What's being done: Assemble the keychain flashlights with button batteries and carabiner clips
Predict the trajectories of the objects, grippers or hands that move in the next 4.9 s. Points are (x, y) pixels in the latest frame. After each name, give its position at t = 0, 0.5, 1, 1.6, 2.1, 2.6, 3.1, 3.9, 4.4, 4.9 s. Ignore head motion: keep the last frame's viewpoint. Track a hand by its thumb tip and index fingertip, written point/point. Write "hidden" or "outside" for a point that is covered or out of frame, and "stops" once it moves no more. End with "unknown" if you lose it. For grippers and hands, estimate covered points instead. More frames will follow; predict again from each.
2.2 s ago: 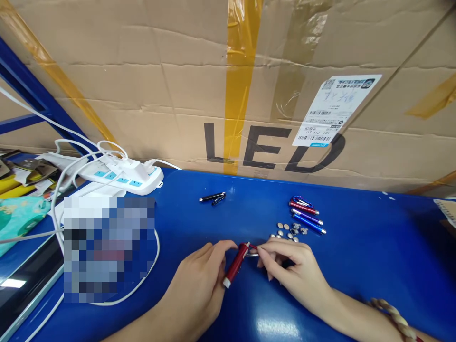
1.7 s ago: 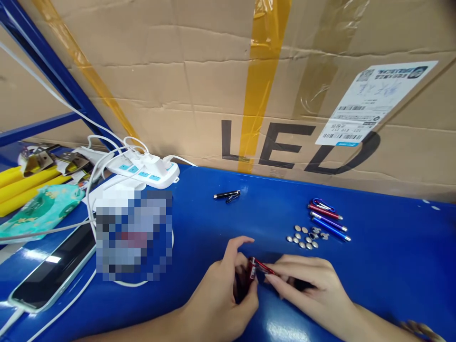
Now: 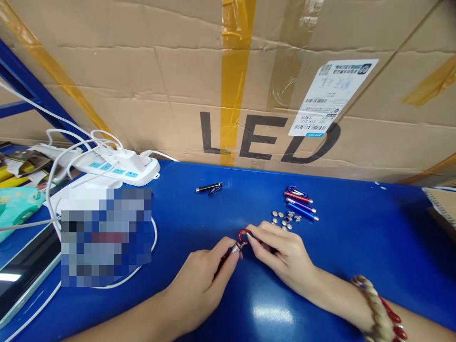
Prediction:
red keychain flashlight: (227, 256) (233, 265) (230, 260) (236, 272) (227, 253) (233, 251) (231, 255) (302, 217) (309, 207) (303, 194)
red carabiner clip: (247, 237) (276, 190) (290, 192) (305, 195) stops
silver flashlight end cap: (240, 243) (244, 253) (243, 245) (248, 264) (289, 202) (298, 212) (292, 210) hidden hidden hidden
left hand: (237, 254)/(236, 268) (246, 263)/(245, 275) (242, 260)/(246, 260) (243, 276)/(255, 266) (237, 248)/(241, 259) (238, 252)/(247, 253) (240, 255)/(251, 252) (235, 252)/(237, 239) (233, 252)/(238, 245) (229, 246)/(239, 235)
right hand: (251, 241)/(238, 240) (278, 196)/(271, 188) (290, 191)/(288, 190) (249, 257)/(244, 264) (294, 201)/(290, 205) (305, 209)/(297, 211) (295, 203)/(292, 207) (314, 220)/(308, 217) (315, 207)/(306, 203) (314, 192)/(312, 196)

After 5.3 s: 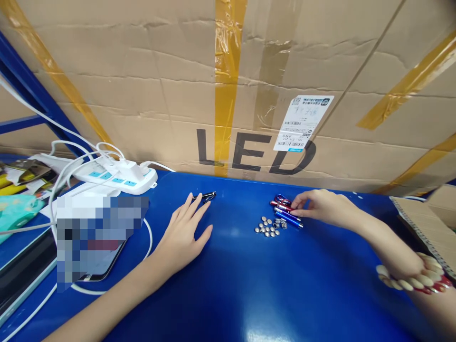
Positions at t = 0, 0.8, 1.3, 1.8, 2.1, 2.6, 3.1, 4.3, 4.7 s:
black keychain flashlight: (206, 196) (208, 219) (226, 253) (214, 234) (216, 246) (204, 248) (208, 252) (223, 258) (227, 268)
black carabiner clip: (209, 199) (216, 221) (244, 262) (236, 242) (234, 249) (229, 256) (231, 255) (238, 245) (263, 204)
silver flashlight end cap: (214, 194) (222, 213) (246, 256) (230, 238) (231, 245) hidden hidden (235, 253) (238, 260)
left hand: (209, 224)/(210, 203) (199, 219)/(208, 209) (219, 242)/(229, 234) (205, 220)/(213, 225) (233, 255)/(232, 265) (226, 245)/(223, 267) (224, 253)/(222, 264) (233, 266)/(237, 274) (235, 270)/(238, 270)
right hand: (291, 211)/(293, 210) (266, 209)/(265, 209) (226, 258)/(221, 243) (239, 237)/(224, 231) (238, 242)/(221, 239) (230, 265)/(214, 246) (232, 264)/(217, 249) (239, 249)/(231, 255) (265, 210)/(262, 205)

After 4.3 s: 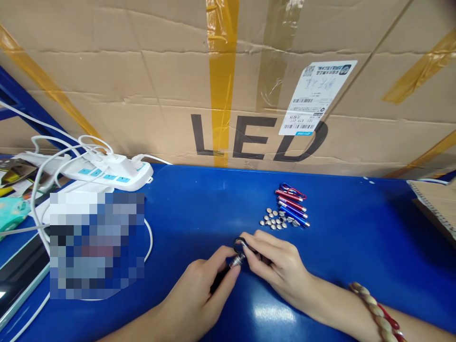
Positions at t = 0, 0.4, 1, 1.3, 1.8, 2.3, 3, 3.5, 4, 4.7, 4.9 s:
black keychain flashlight: (227, 268) (228, 275) (221, 266) (227, 279) (227, 281) (229, 286) (230, 265) (243, 274) (297, 215) (296, 196) (291, 200)
black carabiner clip: (243, 247) (268, 195) hidden hidden hidden hidden hidden hidden hidden hidden hidden
silver flashlight end cap: (240, 256) (242, 261) (235, 248) (242, 263) (245, 264) (255, 232) hidden hidden hidden hidden hidden
left hand: (238, 266)/(243, 273) (240, 271)/(244, 269) (232, 259)/(233, 261) (240, 275)/(248, 276) (245, 274)/(241, 297) (251, 279)/(250, 301) (240, 264)/(246, 258) (245, 277)/(248, 255) (230, 252)/(229, 236) (231, 256)/(232, 245) (230, 258)/(232, 248)
right hand: (244, 248)/(235, 253) (271, 202)/(267, 197) (270, 200)/(266, 198) (238, 269)/(233, 266) (245, 262)/(239, 268) (252, 240)/(244, 241) (283, 207)/(277, 209) (238, 291)/(237, 279) (296, 217)/(287, 213) (302, 197)/(297, 196) (300, 199)/(296, 200)

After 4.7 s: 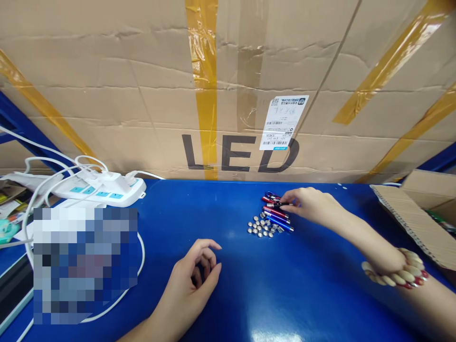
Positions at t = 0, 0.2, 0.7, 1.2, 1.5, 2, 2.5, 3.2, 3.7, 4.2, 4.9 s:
blue keychain flashlight: (280, 223) (280, 223) (275, 222) (217, 275) (187, 264) (200, 271) (203, 269) (206, 271) (207, 273) (196, 264) (203, 274)
silver button battery: hidden hidden hidden hidden hidden hidden (225, 257) (223, 265) (223, 267) hidden hidden
left hand: (219, 263)/(221, 253) (218, 265)/(221, 256) (219, 265)/(222, 259) (227, 271)/(235, 266) (209, 249)/(216, 266) (218, 262)/(226, 273) (219, 262)/(221, 279) (223, 272)/(223, 289) (223, 271)/(226, 288) (214, 252)/(220, 264) (225, 271)/(229, 273)
right hand: (284, 205)/(280, 204) (282, 207)/(279, 207) (292, 225)/(285, 225) (231, 281)/(226, 279) (250, 231)/(245, 229) (249, 241)/(241, 243) (225, 257)/(221, 259) (227, 268)/(222, 272) (225, 271)/(220, 273) (239, 239)/(238, 220) (229, 257)/(218, 258)

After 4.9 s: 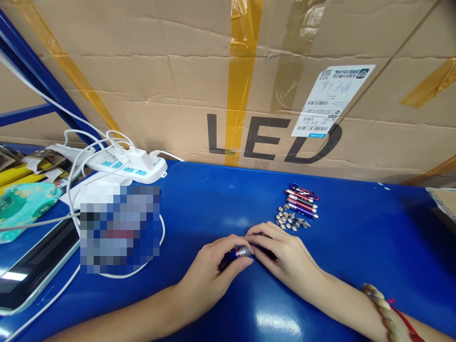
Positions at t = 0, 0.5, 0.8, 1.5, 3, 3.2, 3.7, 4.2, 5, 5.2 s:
blue keychain flashlight: (232, 256) (230, 246) (232, 247) (232, 248) (230, 246) (231, 247) (226, 238) (228, 241) (233, 251) (233, 248)
silver button battery: hidden (246, 247) (248, 246) (249, 243) hidden hidden (240, 260) (243, 256) (248, 248) (246, 243)
left hand: (249, 256)/(252, 258) (243, 243)/(249, 248) (244, 244)/(251, 248) (245, 246)/(252, 254) (243, 242)/(245, 249) (244, 243)/(245, 250) (236, 234)/(240, 239) (236, 235)/(242, 240) (246, 250)/(251, 251) (245, 248)/(250, 247)
right hand: (251, 243)/(240, 242) (249, 248)/(242, 247) (247, 249)/(244, 249) (252, 247)/(248, 248) (255, 253)/(235, 247) (247, 250)/(236, 250) (241, 262)/(236, 260) (242, 255)/(238, 256) (256, 254)/(248, 252) (252, 251)/(245, 246)

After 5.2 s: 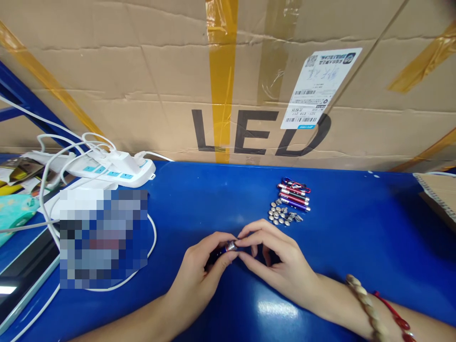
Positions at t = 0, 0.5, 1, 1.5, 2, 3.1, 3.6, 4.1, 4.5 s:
blue keychain flashlight: (223, 250) (218, 249) (218, 243) (218, 246) (218, 247) (238, 278) (241, 283) (231, 262) (223, 261)
silver flashlight end cap: hidden hidden hidden hidden (285, 209) (256, 278) (254, 281) (246, 260) (242, 249)
left hand: (235, 249)/(241, 247) (232, 243)/(234, 243) (229, 240)/(235, 241) (231, 243)/(237, 242) (230, 242)/(238, 242) (248, 281)/(260, 282) (244, 286)/(264, 272) (241, 262)/(251, 273) (239, 256)/(244, 255)
right hand: (243, 253)/(235, 248) (268, 215)/(260, 212) (292, 210)/(285, 215) (295, 209)/(290, 212) (291, 207)/(287, 210) (249, 286)/(257, 276) (245, 291)/(259, 286) (245, 268)/(250, 255) (300, 197)/(297, 195)

